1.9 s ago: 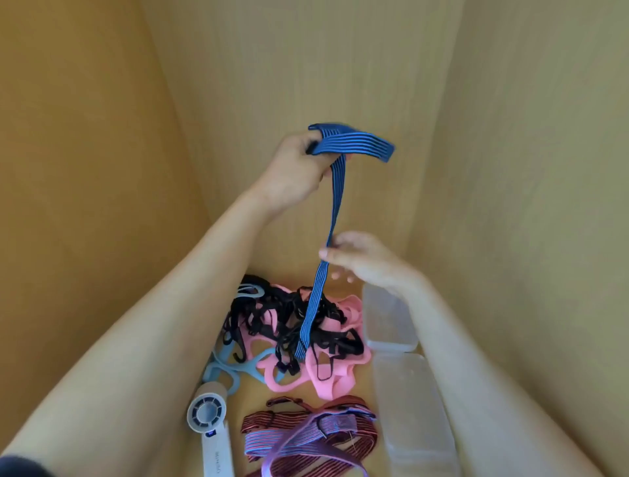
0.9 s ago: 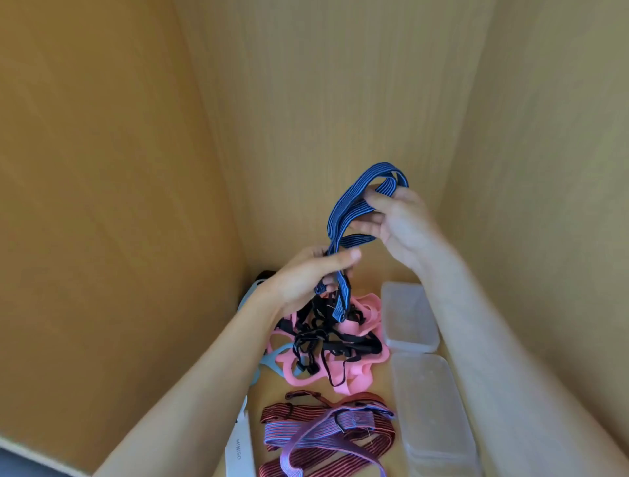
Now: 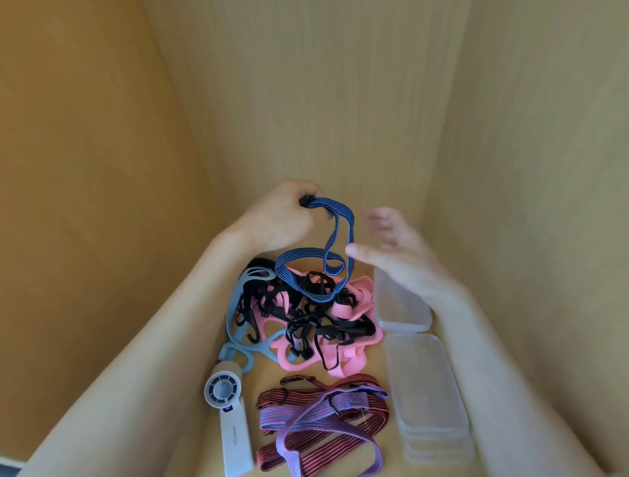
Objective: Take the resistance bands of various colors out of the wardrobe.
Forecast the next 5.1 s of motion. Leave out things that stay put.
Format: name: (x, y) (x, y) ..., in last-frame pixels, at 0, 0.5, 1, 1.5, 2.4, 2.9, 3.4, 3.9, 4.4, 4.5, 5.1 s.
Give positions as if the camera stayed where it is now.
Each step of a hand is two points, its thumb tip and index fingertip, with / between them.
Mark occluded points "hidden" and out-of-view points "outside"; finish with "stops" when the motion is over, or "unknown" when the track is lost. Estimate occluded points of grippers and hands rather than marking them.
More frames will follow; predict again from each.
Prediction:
blue striped elastic strap: (322, 252) (319, 304) (291, 354) (285, 408) (323, 416) (315, 434) (318, 439) (318, 434) (322, 418) (318, 397) (318, 397)
purple striped elastic strap: (317, 417) (317, 417) (317, 417) (317, 417) (330, 439) (331, 437) (328, 449) (325, 449) (329, 428) (333, 415) (333, 415)
red striped elastic strap: (324, 426) (324, 426) (324, 426) (324, 426) (321, 424) (323, 420) (326, 408) (322, 406) (324, 405) (320, 387) (320, 387)
bundle of black hooked straps: (313, 317) (313, 317) (313, 317) (313, 317) (313, 317) (313, 317) (313, 317) (313, 317) (313, 317) (313, 317) (272, 293)
left hand: (331, 209)/(319, 219) (305, 272)/(302, 285) (319, 384)/(316, 372) (300, 428)/(305, 420) outside/(311, 386) (317, 469)/(321, 399) (318, 469)/(321, 403) (320, 462)/(319, 389) (313, 461)/(313, 365) (313, 437)/(305, 353) (280, 371)/(285, 361)
right hand: (343, 253)/(353, 222) (320, 251)/(339, 272) (308, 298)/(310, 317) (337, 345)/(324, 357) (346, 407)/(372, 398) (327, 466)/(338, 393) (328, 468)/(341, 418) (322, 463)/(330, 400) (318, 373)/(326, 347) (319, 344)/(327, 322) (325, 309)/(321, 306)

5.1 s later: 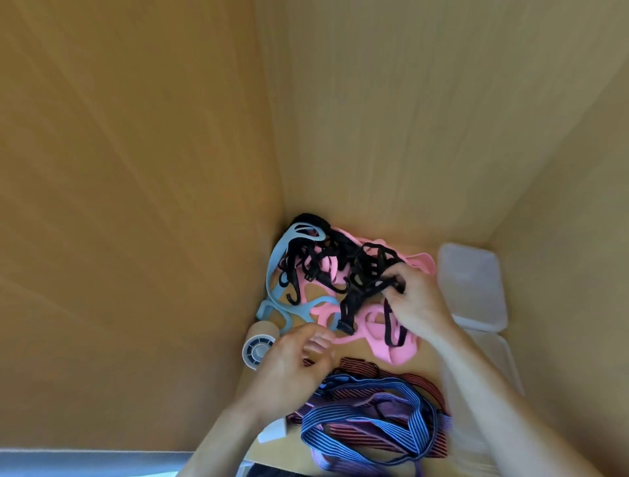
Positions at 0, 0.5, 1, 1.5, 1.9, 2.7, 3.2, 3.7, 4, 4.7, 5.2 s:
bundle of black hooked straps: (362, 280) (397, 280) (399, 269) (393, 257) (401, 258) (396, 264) (421, 248) (424, 245) (402, 267) (323, 273) (356, 263)
left hand: (332, 354)/(337, 342) (400, 305)/(385, 277) (368, 231)/(375, 242) (377, 185)/(386, 200) (420, 210)/(394, 224) (358, 212)/(363, 204) (378, 263)/(379, 234) (444, 303)/(441, 292) (391, 311)/(388, 297) (307, 273)/(305, 274) (323, 279)/(324, 276)
right hand: (382, 287)/(378, 283) (398, 249)/(398, 249) (417, 242)/(422, 229) (400, 254)/(404, 239) (405, 241)/(400, 253) (404, 254)/(402, 265) (461, 221)/(453, 186) (446, 191)/(444, 167) (445, 236)/(444, 220) (353, 276)/(371, 245) (390, 225)/(391, 226)

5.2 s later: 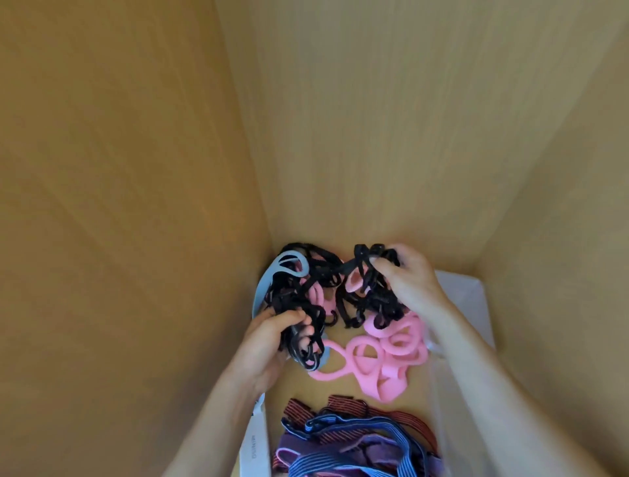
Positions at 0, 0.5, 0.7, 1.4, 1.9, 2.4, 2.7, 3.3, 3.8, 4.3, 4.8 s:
bundle of black hooked straps: (339, 297) (364, 274) (372, 260) (356, 291) (347, 271) (350, 252) (359, 233) (383, 171) (385, 152) (392, 148) (353, 215)
left hand: (305, 317)/(306, 314) (341, 301)/(341, 298) (363, 283)/(360, 281) (332, 266)/(327, 265) (315, 228)/(318, 218) (306, 202)/(316, 207) (313, 255)/(315, 248) (379, 257)/(364, 249) (371, 218)/(342, 203) (383, 222)/(380, 214) (314, 182)/(331, 179)
right hand: (370, 258)/(371, 259) (399, 225)/(395, 223) (402, 209)/(400, 208) (393, 259)/(386, 268) (381, 254)/(383, 253) (377, 180)/(380, 183) (411, 112)/(411, 121) outside outside outside (434, 224)/(430, 230)

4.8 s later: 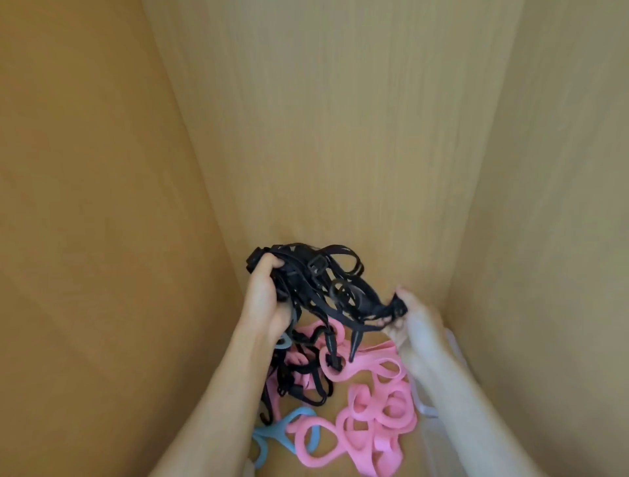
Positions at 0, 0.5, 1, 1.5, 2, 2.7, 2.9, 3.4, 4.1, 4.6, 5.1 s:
bundle of black hooked straps: (322, 287) (343, 310) (384, 328) (399, 319) (402, 324) (384, 312) (379, 305) (347, 295) (349, 289) (363, 315) (358, 339)
black hooked strap: (298, 374) (298, 374) (298, 374) (295, 365) (301, 347) (302, 286) (334, 243) (350, 254) (331, 254) hidden hidden
left hand: (284, 263)/(299, 258) (341, 289)/(350, 288) (348, 316)/(362, 314) (305, 407)/(305, 359) (293, 338)/(292, 334) (306, 187)/(308, 196) (327, 141)/(336, 150) (368, 176)/(370, 172) (283, 251)/(278, 251) (332, 304)/(356, 302) (365, 336)/(364, 319)
right hand: (393, 286)/(391, 292) (319, 349)/(346, 276) (371, 323)/(371, 315) (389, 313)/(392, 301) (391, 320)/(392, 309) (370, 302)/(376, 291) (364, 291)/(370, 289) (343, 289)/(334, 290) (359, 271)/(356, 272) (362, 287)/(361, 293) (356, 330)/(341, 329)

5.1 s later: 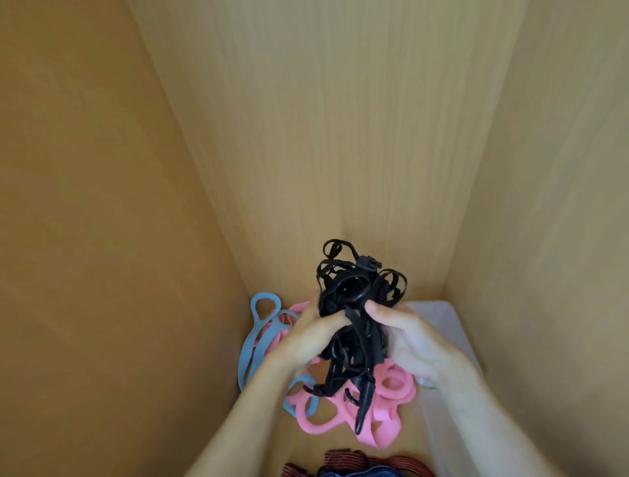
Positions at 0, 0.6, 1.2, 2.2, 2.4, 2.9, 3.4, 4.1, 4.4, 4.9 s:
bundle of black hooked straps: (356, 315) (419, 306) (436, 308) (420, 303) (428, 304) (431, 313) (403, 308) (363, 334) (360, 335) (365, 333)
pink figure-eight resistance bands: (354, 393) (354, 393) (344, 360) (300, 328) (301, 329) (303, 329) (295, 313) (287, 323) stops
light blue figure-eight resistance band: (260, 349) (260, 349) (260, 349) (281, 380) (282, 379) (272, 329) (272, 329) (272, 361) (279, 376) (267, 384)
left hand: (363, 311)/(362, 294) (348, 343)/(354, 314) (388, 442)/(392, 365) (300, 372)/(289, 320) (298, 359)/(284, 318) (362, 352)/(374, 310) (335, 294)/(331, 290) (289, 332)/(280, 306) (306, 373)/(287, 314) (272, 348)/(282, 322)
right hand: (353, 306)/(339, 305) (408, 287)/(407, 291) (425, 286)/(424, 283) (409, 279)/(405, 280) (416, 279)/(412, 280) (423, 289)/(414, 291) (398, 289)/(386, 289) (332, 327)/(370, 312) (340, 323)/(371, 303) (271, 421)/(269, 378)

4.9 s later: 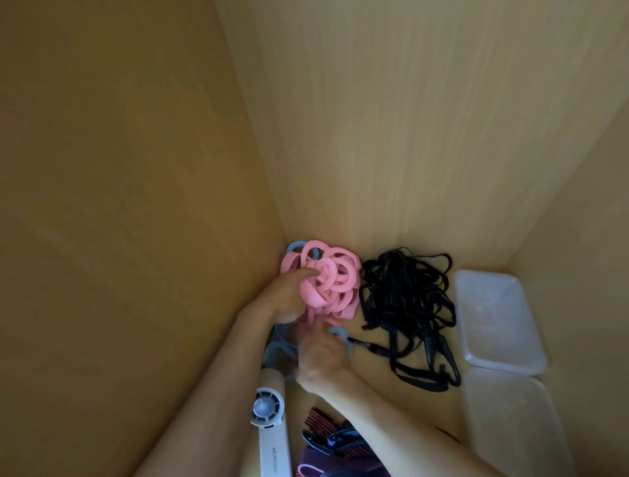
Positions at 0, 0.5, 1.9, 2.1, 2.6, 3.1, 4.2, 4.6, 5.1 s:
blue striped elastic strap: (344, 440) (344, 440) (344, 440) (344, 440) (344, 440) outside (371, 360) (372, 382) (385, 384)
purple striped elastic strap: (334, 464) (334, 464) (334, 464) (334, 464) (334, 464) outside (371, 373) (372, 396) (387, 399)
red striped elastic strap: (339, 429) (339, 429) (339, 429) (339, 429) (339, 429) outside (369, 355) (371, 372) (378, 372)
pink figure-eight resistance bands: (322, 280) (327, 273) (329, 288) (325, 292) (316, 296) stops
light blue figure-eight resistance band: (300, 339) (312, 313) (334, 294) (332, 324) (305, 356) stops
left hand: (305, 300)/(318, 275) (301, 292)/(313, 266) (338, 328)/(323, 268) (327, 329)/(313, 276) (360, 438)/(358, 393) outside/(380, 435) (361, 378)/(360, 326) (369, 406)/(362, 338) (402, 430)/(400, 375)
right hand: (298, 367)/(299, 327) (323, 313)/(324, 321) (370, 333)/(361, 313) (375, 343)/(368, 320) (395, 401)/(386, 381) outside/(393, 415) (375, 384)/(376, 321) (375, 415)/(385, 335) (427, 406)/(428, 378)

